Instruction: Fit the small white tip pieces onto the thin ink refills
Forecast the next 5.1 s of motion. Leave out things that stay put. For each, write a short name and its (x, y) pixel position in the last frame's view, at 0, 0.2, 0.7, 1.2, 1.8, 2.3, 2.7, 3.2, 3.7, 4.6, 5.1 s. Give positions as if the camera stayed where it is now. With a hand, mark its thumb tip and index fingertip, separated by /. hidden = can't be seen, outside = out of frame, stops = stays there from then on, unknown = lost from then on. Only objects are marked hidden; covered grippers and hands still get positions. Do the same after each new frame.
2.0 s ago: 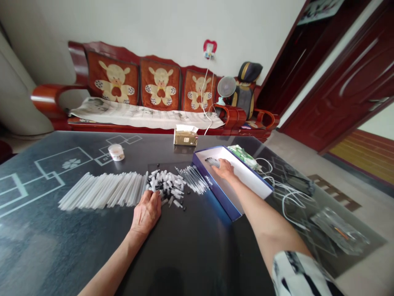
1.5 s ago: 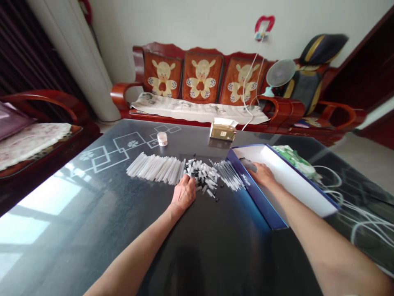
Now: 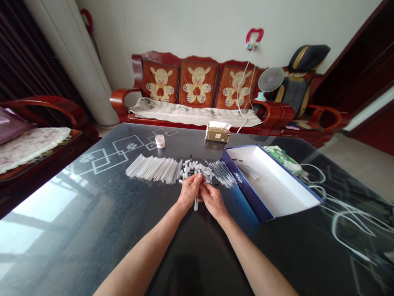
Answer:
translucent white pen barrel: (197, 196) (187, 187) (186, 187) stops
left hand: (201, 174)/(205, 178) (200, 179)/(201, 177) (201, 187)/(200, 183) (202, 186)/(200, 184) (202, 186)/(201, 185) (202, 186)/(201, 185) (202, 186)/(201, 185) (202, 187)/(201, 185) (202, 187)/(200, 185) (198, 184)/(198, 182) (199, 186)/(201, 180)
right hand: (200, 184)/(197, 187) (208, 180)/(206, 179) (205, 181)/(205, 184) (206, 185)/(205, 180) (207, 185)/(206, 181) (207, 185)/(206, 181) (208, 186)/(206, 182) (208, 185)/(205, 183) (208, 184)/(206, 183) (204, 172)/(202, 172) (204, 183)/(202, 184)

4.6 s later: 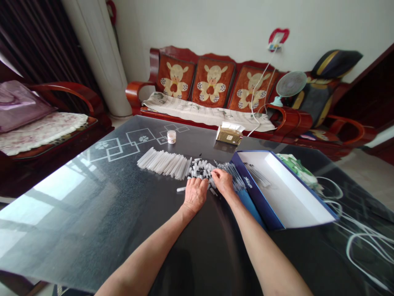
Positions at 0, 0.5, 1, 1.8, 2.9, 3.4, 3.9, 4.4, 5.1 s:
translucent white pen barrel: (191, 187) (193, 188) (194, 188) (184, 189) (213, 189) (211, 180) (211, 180) (192, 177) (151, 154)
thin ink refill: hidden hidden (213, 186) (224, 178) hidden hidden hidden hidden hidden
left hand: (207, 184)/(207, 182) (207, 186)/(210, 180) (209, 188)/(212, 182) (202, 188)/(205, 182) (214, 205)/(219, 195) (214, 181)/(212, 181) (215, 182)/(212, 179) (198, 176)/(196, 180) (160, 154)/(159, 155)
right hand: (214, 172)/(211, 172) (214, 184)/(211, 184) (214, 185)/(212, 185) (223, 183)/(220, 182) (219, 175)/(218, 175) (217, 174)/(216, 174) (217, 173)/(214, 175) (221, 166)/(220, 168) (218, 179)/(216, 176)

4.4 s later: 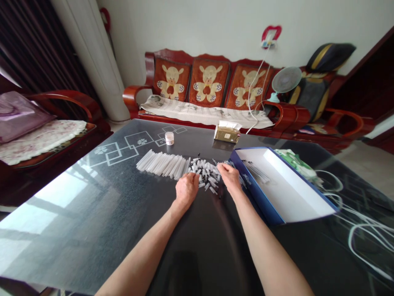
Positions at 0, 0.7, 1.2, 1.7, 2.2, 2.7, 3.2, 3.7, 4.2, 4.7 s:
translucent white pen barrel: (191, 177) (150, 156) (155, 159) hidden hidden hidden hidden hidden hidden hidden
translucent white pen barrel: hidden hidden hidden hidden hidden hidden hidden (230, 164) (211, 169) (198, 171)
left hand: (197, 176)/(196, 180) (158, 156)/(158, 157) (162, 156)/(161, 155) (203, 179)/(203, 178) (204, 178)/(203, 178) (204, 179)/(204, 179) (204, 179)/(204, 181) (214, 165)/(215, 163) (212, 166)/(213, 165) (214, 172)/(212, 170)
right hand: (219, 165)/(219, 166) (217, 177)/(215, 175) (221, 186)/(217, 183) (224, 184)/(220, 183) (242, 173)/(238, 169) (249, 173)/(249, 172) unknown

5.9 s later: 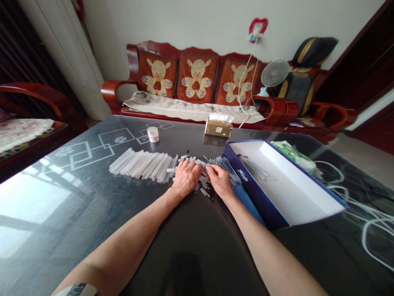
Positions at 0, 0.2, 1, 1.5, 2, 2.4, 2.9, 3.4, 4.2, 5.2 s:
translucent white pen barrel: (183, 169) (183, 169) (183, 170) (184, 170) (181, 171) (181, 170) (178, 168) (179, 167) (191, 158) (199, 167)
thin ink refill: hidden hidden hidden hidden hidden (204, 167) (208, 165) (207, 165) (220, 160) hidden
left hand: (203, 170)/(200, 169) (203, 169)/(200, 169) (204, 170)/(200, 169) (204, 170)/(201, 168) (198, 166)/(197, 164) (200, 168)/(200, 165) (200, 168)/(199, 165) (197, 168)/(201, 162) (188, 157)/(186, 154) (202, 169)/(199, 168)
right hand: (206, 167)/(204, 168) (206, 169)/(205, 164) (207, 168)/(205, 168) (207, 167)/(205, 168) (207, 169)/(205, 167) (205, 171)/(203, 166) (222, 163)/(220, 163) (212, 168)/(208, 166) (226, 164)/(221, 162) (209, 161)/(211, 161)

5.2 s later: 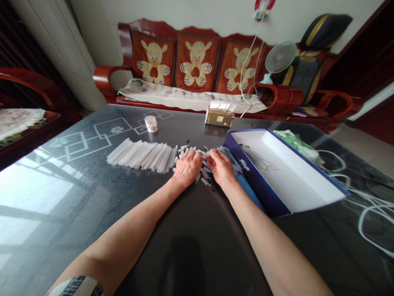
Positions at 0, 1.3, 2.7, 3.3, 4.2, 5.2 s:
translucent white pen barrel: (200, 156) (202, 158) (192, 154) (157, 139) hidden hidden
left hand: (204, 158)/(200, 158) (204, 159)/(203, 159) (198, 146)/(197, 153) (162, 138)/(162, 138) (188, 153)/(187, 156) (191, 153)/(190, 155)
right hand: (211, 151)/(213, 151) (212, 149)/(213, 151) (210, 156)/(207, 156) (211, 156)/(207, 158) (211, 156)/(207, 158) (253, 156)/(253, 159)

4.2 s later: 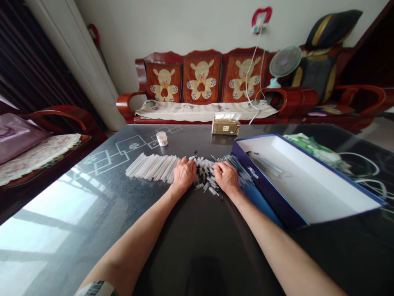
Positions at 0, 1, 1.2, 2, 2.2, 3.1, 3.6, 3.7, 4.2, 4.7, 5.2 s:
translucent white pen barrel: hidden hidden hidden (218, 163) (211, 164) (190, 168) stops
left hand: (194, 164)/(194, 166) (197, 163)/(197, 166) (197, 163)/(197, 166) (209, 173)/(213, 165) (203, 169)/(209, 163) (208, 168)/(207, 168) stops
right hand: (217, 166)/(213, 168) (262, 163)/(262, 166) (264, 163)/(262, 165) (214, 164)/(220, 156) (225, 159)/(223, 158) (211, 167)/(210, 166) (212, 166)/(211, 169) (211, 168)/(211, 167) (212, 168)/(211, 168) stops

